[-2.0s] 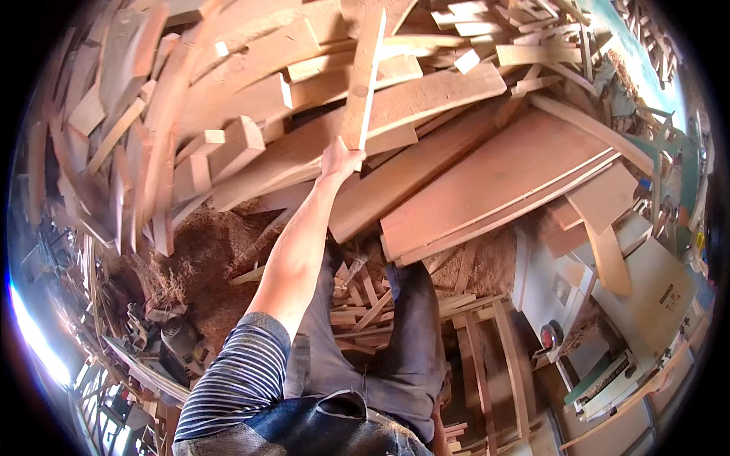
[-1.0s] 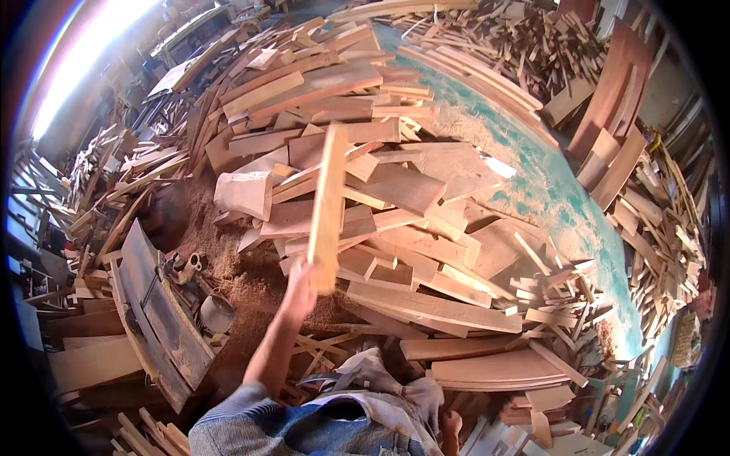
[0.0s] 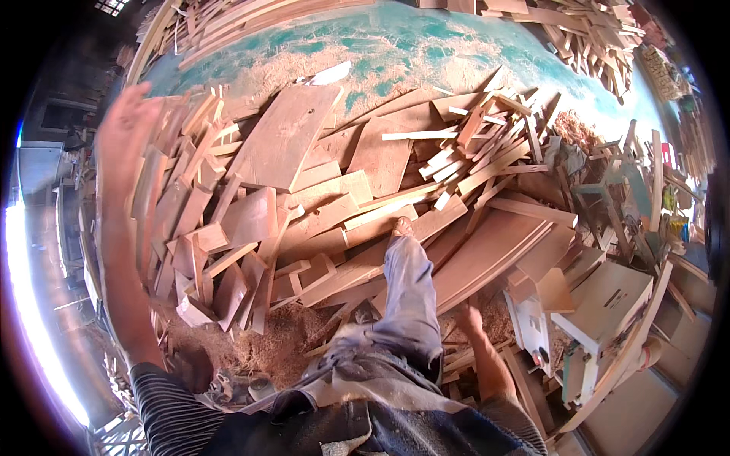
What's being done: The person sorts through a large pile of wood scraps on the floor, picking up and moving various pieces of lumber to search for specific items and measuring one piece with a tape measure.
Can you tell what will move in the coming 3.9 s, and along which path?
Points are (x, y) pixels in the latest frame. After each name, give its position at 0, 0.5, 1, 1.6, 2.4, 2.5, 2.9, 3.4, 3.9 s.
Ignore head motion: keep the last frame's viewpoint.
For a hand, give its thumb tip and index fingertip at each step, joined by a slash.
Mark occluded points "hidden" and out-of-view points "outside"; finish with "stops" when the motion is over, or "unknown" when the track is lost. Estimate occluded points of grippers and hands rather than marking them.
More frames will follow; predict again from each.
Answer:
left hand: (152, 113)/(147, 94) (216, 223)/(216, 219) (300, 179)/(294, 178) (324, 5)/(321, 5) outside/(363, 5) outside/(362, 3) outside outside (412, 17)/(414, 17)
right hand: (456, 310)/(457, 308) (444, 220)/(444, 216) (473, 246)/(472, 249) (429, 140)/(431, 146) (437, 37)/(442, 42) (435, 44)/(439, 49) (363, 47)/(366, 56) (339, 34)/(338, 43) (317, 47)/(316, 50)

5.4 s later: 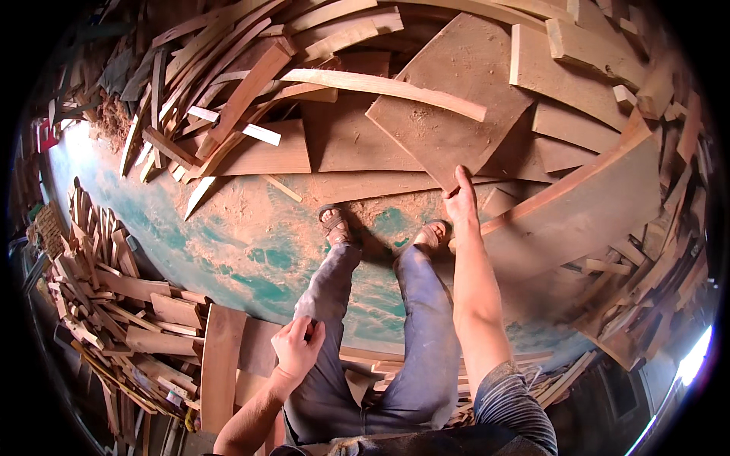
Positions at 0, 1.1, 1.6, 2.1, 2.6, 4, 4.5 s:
short wide wooden board: (451, 100) (428, 394) hidden hidden hidden hidden hidden
thick wide wooden plank: (365, 137) (365, 137) (365, 137) (365, 137) (365, 137) (365, 137) (407, 146)
left hand: (318, 325)/(311, 330) (259, 346)/(252, 335) (345, 341)/(330, 336) (285, 364)/(279, 359) (248, 345)/(246, 342) (242, 308)/(234, 309) (251, 320)/(240, 328)
right hand: (460, 167)/(457, 166) (464, 367)/(460, 373) unknown

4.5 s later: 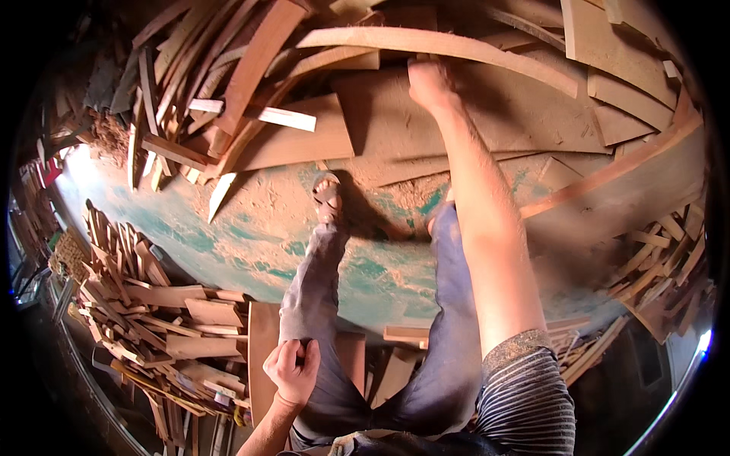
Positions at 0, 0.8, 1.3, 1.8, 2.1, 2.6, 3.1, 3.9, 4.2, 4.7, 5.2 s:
thick wide wooden plank: (462, 114) (482, 152) (471, 166) (498, 206) (500, 219) (470, 308) (449, 368) (530, 347) (534, 356) (513, 358) (515, 348)
left hand: (309, 344)/(299, 356) (298, 343)/(289, 357) (286, 334)/(274, 339) (361, 294)/(376, 271) (452, 319)/(436, 269) (411, 409)/(392, 372) outside/(405, 447) (460, 413)/(456, 399) (502, 398)/(491, 387) (525, 333)/(500, 317) (524, 334)/(511, 323)
right hand: (421, 81)/(415, 71) (444, 211)/(432, 201) (438, 240)/(430, 229) (482, 309)/(469, 287) (472, 303)/(461, 282) (456, 376)/(444, 358) (447, 420)/(435, 411) (538, 431)/(549, 426) (542, 436)/(561, 429) (512, 452)/(533, 452) (541, 432)/(532, 419)

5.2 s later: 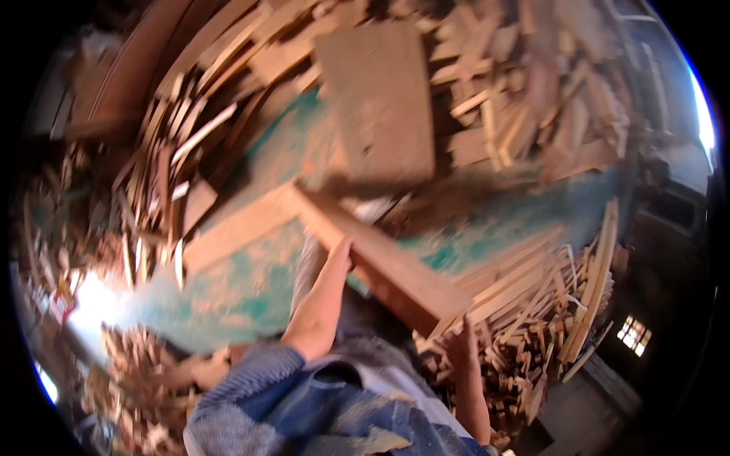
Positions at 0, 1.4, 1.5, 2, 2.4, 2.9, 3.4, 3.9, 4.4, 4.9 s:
thick wide wooden plank: (382, 260) (584, 30) stops
left hand: (355, 235)/(353, 239) (585, 147)/(566, 110) (493, 180)/(472, 147) (296, 301)/(290, 301) (305, 261)/(303, 267) (288, 303)/(287, 299) (326, 292)/(317, 292) (317, 315)/(308, 314) (305, 271)/(298, 274) (379, 266)/(370, 262)
right hand: (468, 317)/(461, 315) (575, 159)/(572, 153) (546, 185)/(546, 181) (441, 291)/(440, 289) (441, 307)/(441, 299) (415, 294)/(414, 284) (444, 313)/(441, 302) (431, 312)/(427, 301) (419, 305)/(416, 293) (462, 331)/(466, 319)

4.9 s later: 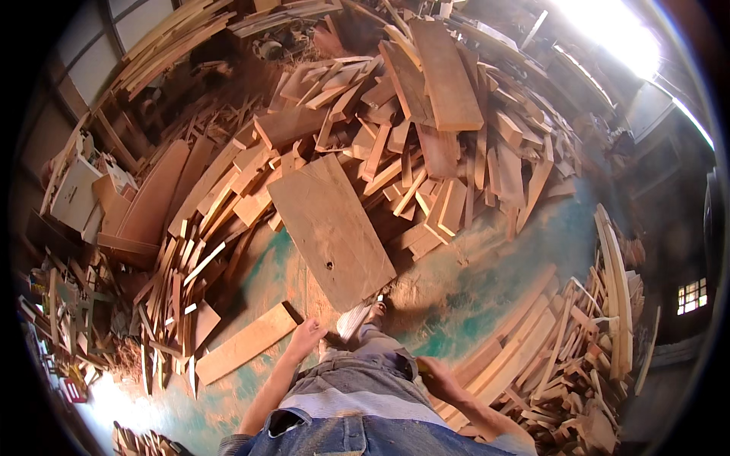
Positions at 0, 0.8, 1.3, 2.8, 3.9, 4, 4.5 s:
yellow tape measure: (424, 370) (434, 305) (516, 306) (454, 123) (456, 149) (459, 141) (446, 243)
left hand: (325, 330)/(320, 331) (420, 306)/(416, 304) (210, 214)/(212, 216) (388, 357)/(387, 366) (393, 338)/(393, 344) (389, 343)/(390, 350) (408, 371)/(407, 376)
right hand: (419, 370)/(418, 358) (436, 311)/(426, 300) (508, 325)/(494, 314) (451, 110)/(450, 116) (456, 142)/(453, 139) (460, 137)/(456, 131) (439, 239)/(431, 237)

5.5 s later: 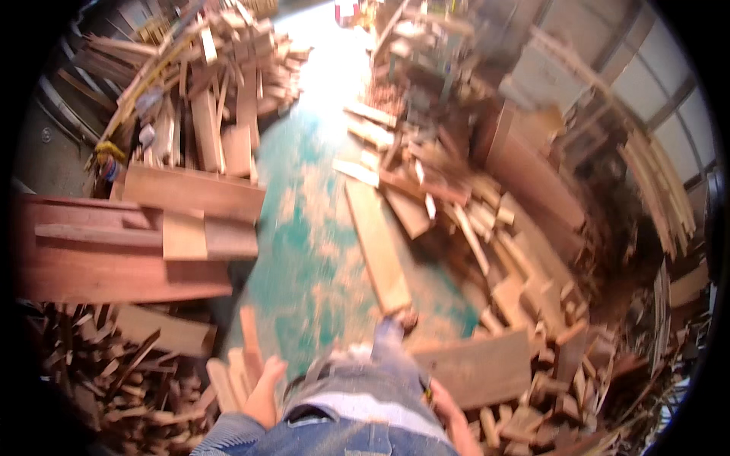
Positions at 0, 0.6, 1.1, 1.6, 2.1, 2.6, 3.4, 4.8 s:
long thin pale plank: (379, 245) (379, 245) (379, 245) (379, 245) (379, 245) (379, 225) (367, 214) (377, 207)
left hand: (295, 347)/(290, 347) (347, 259)/(341, 258) (347, 204)/(344, 207) (348, 211)/(346, 215) (334, 258)/(326, 256) (338, 246)/(334, 230) (346, 248)/(341, 236) (370, 199)/(375, 204)
right hand: (425, 379)/(422, 359) (448, 323)/(445, 314) (438, 253)/(437, 249) (455, 257)/(454, 253) (410, 295)/(410, 294) (403, 274)/(406, 271) (399, 273)/(400, 272) (429, 300)/(424, 300)

